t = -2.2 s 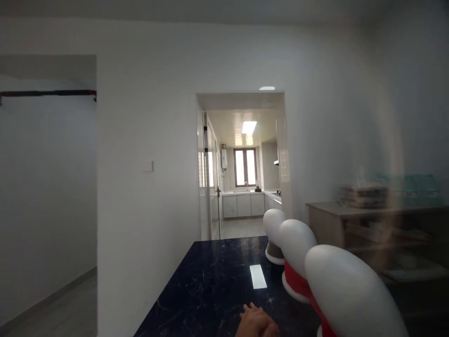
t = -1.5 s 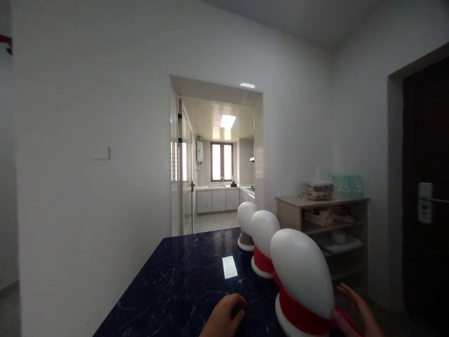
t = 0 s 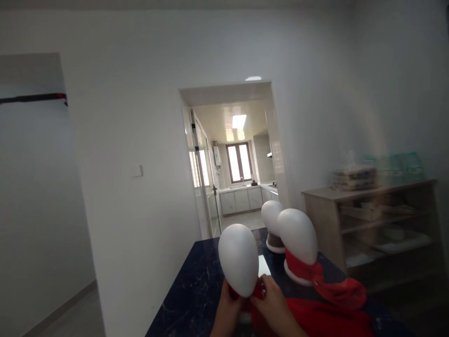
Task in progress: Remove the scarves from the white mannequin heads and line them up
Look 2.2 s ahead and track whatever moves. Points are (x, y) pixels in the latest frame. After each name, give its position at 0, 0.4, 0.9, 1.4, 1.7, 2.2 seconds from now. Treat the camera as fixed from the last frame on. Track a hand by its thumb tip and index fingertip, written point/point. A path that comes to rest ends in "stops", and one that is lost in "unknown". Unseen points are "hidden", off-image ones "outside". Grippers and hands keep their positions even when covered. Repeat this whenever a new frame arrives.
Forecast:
red scarf: (258, 298) (252, 302) (245, 320) (250, 327) (254, 317) (249, 315)
left hand: (248, 289)/(236, 271) (248, 289)/(235, 272) (249, 292)/(234, 272) (247, 306)/(233, 271) (245, 302)/(235, 272) (240, 305)/(239, 274)
right hand: (254, 298)/(254, 287) (255, 313)/(256, 314) (252, 311)/(251, 320) (249, 300)/(250, 299) (265, 279)/(265, 280) (258, 309)/(255, 292)

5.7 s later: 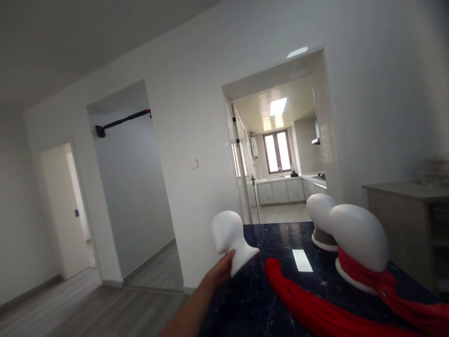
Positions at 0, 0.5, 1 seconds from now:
white mannequin head: (231, 239) (237, 229) (239, 228)
left hand: (236, 249)/(242, 253) (243, 242)/(235, 235) (258, 265)/(254, 256)

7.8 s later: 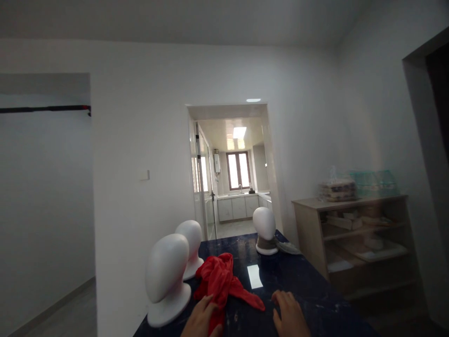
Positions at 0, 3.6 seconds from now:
white mannequin head: (265, 227) (263, 265)
gray scarf: (271, 244) (284, 328)
right hand: (280, 311)/(272, 305) (285, 289)/(283, 295)

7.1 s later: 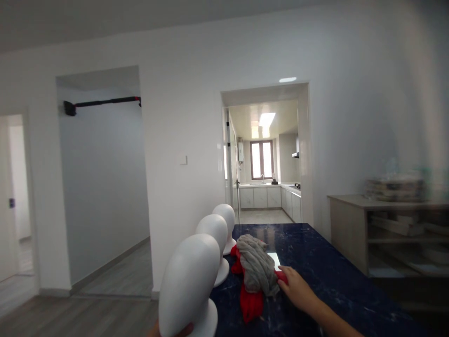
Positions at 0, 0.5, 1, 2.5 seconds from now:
right hand: (281, 280)/(277, 268) (334, 293)/(328, 281) (326, 295)/(321, 292) (317, 269)/(314, 272)

